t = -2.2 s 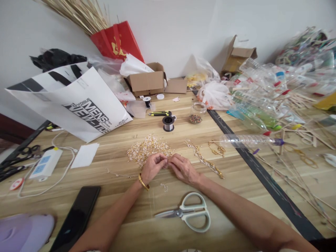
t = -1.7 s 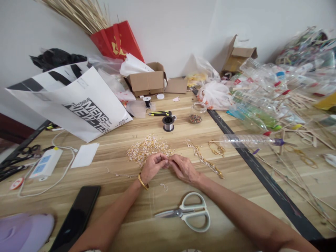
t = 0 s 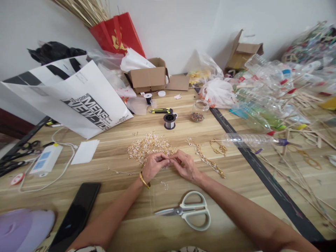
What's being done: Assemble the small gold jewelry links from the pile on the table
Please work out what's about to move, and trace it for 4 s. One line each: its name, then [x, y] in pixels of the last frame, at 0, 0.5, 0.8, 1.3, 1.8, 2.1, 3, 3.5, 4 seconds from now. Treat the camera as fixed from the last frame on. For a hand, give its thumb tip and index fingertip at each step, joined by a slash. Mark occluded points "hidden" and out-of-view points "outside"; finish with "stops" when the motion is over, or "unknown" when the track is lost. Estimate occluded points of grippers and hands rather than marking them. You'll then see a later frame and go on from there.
left hand: [172, 162]/[170, 161] [171, 159]/[171, 159] [171, 159]/[170, 159] [171, 158]/[170, 159] [171, 159]/[170, 159] [172, 159]/[170, 159] [171, 159]/[170, 159] [172, 161]/[169, 153] [171, 161]/[171, 160]

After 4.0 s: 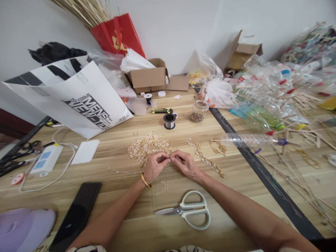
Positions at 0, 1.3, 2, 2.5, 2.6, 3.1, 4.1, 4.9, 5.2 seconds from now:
left hand: [171, 160]/[171, 160] [169, 158]/[169, 160] [168, 157]/[169, 158] [170, 159]/[170, 159] [171, 160]/[170, 159] [170, 158]/[169, 161] [166, 154]/[165, 157] [164, 156]/[163, 158] [166, 158]/[166, 161]
right hand: [172, 159]/[172, 161] [171, 159]/[171, 158] [171, 159]/[171, 161] [172, 157]/[171, 160] [172, 157]/[172, 159] [171, 157]/[172, 159] [174, 157]/[174, 159] [178, 151]/[177, 148] [172, 161]/[167, 151]

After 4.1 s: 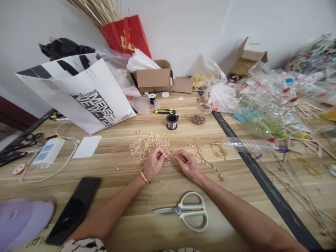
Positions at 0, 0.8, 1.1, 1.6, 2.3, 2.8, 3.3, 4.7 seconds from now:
left hand: [167, 153]/[166, 156] [165, 155]/[164, 157] [167, 158]/[167, 160] [168, 159]/[170, 163] [166, 155]/[166, 158] [168, 159]/[170, 156] [170, 163]/[170, 160] [168, 156]/[167, 161]
right hand: [175, 157]/[174, 159] [179, 152]/[178, 148] [173, 161]/[168, 151] [169, 162]/[167, 157] [171, 163]/[167, 164] [172, 159]/[170, 161] [172, 157]/[171, 160] [171, 164]/[170, 168]

